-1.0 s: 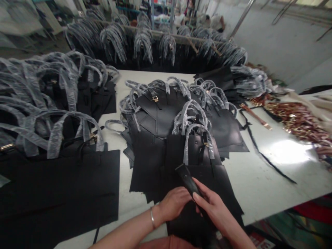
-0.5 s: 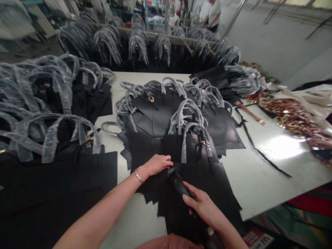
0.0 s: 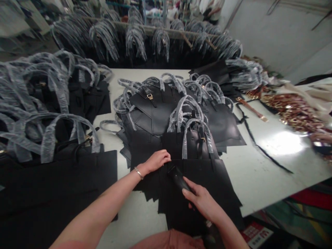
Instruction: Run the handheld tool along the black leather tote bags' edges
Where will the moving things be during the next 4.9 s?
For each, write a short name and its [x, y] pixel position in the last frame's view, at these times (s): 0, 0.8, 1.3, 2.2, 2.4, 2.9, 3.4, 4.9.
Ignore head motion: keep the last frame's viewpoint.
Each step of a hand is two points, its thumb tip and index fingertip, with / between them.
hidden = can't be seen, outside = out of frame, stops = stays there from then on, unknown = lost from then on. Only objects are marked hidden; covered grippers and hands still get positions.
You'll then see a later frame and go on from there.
black handheld trimmer with hose: [181, 183] [182, 178] [176, 174] [176, 208] [180, 211] [236, 222] [264, 245] [272, 232]
black leather tote panel with wrapped handle: [203, 188] [203, 188] [203, 188] [203, 188] [203, 188] [195, 196] [190, 189] [181, 185]
left hand: [171, 156]/[168, 160] [173, 192]/[177, 189] [173, 191]/[176, 190] [171, 172]/[175, 167] [171, 171]/[177, 161] [174, 165]/[171, 165] [169, 170]/[169, 164] [231, 196]/[230, 197]
right hand: [184, 190]/[182, 178] [180, 180]/[179, 170] [177, 176]/[177, 166] [179, 213]/[175, 197] [179, 216]/[175, 199] [242, 231]/[235, 211] [267, 242]/[264, 232] [277, 229]/[268, 218]

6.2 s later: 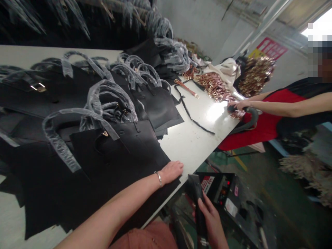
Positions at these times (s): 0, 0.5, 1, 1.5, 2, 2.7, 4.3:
black handheld trimmer with hose: [198, 195] [199, 196] [193, 196] [177, 182] [160, 166] [144, 152] hidden
left hand: [181, 174]/[179, 175] [180, 172]/[178, 176] [163, 174]/[166, 172] [157, 179]/[162, 173] [159, 197]/[161, 185] [159, 197]/[161, 186] [91, 191]/[95, 193]
right hand: [199, 198]/[201, 191] [199, 200]/[200, 191] [195, 199]/[195, 190] [176, 181]/[175, 174] [157, 164]/[160, 157] [137, 154]/[148, 144] unknown

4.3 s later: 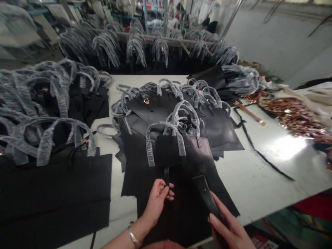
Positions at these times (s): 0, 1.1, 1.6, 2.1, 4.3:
black handheld trimmer with hose: hidden [192, 192] [189, 201] [214, 192] [208, 189]
left hand: [169, 184]/[167, 186] [182, 191]/[183, 180] [180, 192]/[182, 186] [161, 181]/[161, 178] [150, 173]/[148, 169]

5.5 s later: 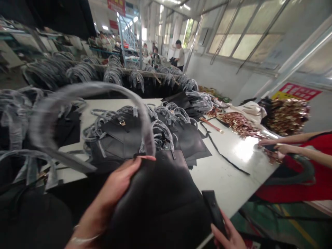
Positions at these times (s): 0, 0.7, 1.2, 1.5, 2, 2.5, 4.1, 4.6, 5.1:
black handheld trimmer with hose: hidden [186, 211] [186, 210] [185, 207] [175, 201] [172, 201] [187, 183] [215, 191] [193, 193]
black leather tote panel with wrapped handle: [153, 211] [159, 221] [159, 221] [159, 221] [159, 221] [159, 221] [159, 221] [159, 221] [154, 220]
left hand: [143, 160]/[149, 160] [166, 211]/[170, 202] [167, 212]/[170, 201] [165, 201]/[166, 191] [157, 194]/[159, 187] [159, 207]/[162, 205] unknown

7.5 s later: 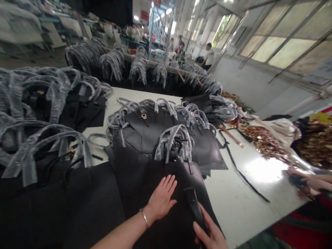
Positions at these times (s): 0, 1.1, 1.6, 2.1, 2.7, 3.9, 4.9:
black handheld trimmer with hose: [195, 207] [162, 201] [168, 200] [174, 199] [164, 207] [166, 194] outside
black leather tote panel with wrapped handle: [179, 201] [179, 201] [179, 201] [179, 201] [179, 201] [179, 201] [187, 227]
left hand: [177, 201]/[178, 182] [181, 230]/[185, 210] [180, 231]/[184, 210] unknown
right hand: [195, 220]/[197, 204] [161, 211]/[162, 193] unknown

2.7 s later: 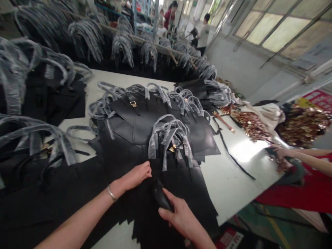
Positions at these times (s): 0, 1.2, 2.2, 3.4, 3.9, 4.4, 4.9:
black handheld trimmer with hose: [161, 196] [163, 184] [235, 245] [211, 188] [211, 183] [213, 179] [213, 182]
black leather tote panel with wrapped handle: [176, 201] [176, 201] [186, 213] [179, 198] stops
left hand: [153, 171]/[149, 175] [150, 201]/[155, 196] [176, 206]/[183, 194] [174, 209]/[184, 195] [175, 208]/[185, 195] [172, 212]/[183, 198] [172, 212]/[183, 199]
right hand: [163, 211]/[162, 189] [161, 197]/[164, 176] [233, 233]/[227, 228] [207, 179]/[205, 180] [206, 173]/[206, 176] [209, 170]/[208, 173] [214, 182]/[209, 177]

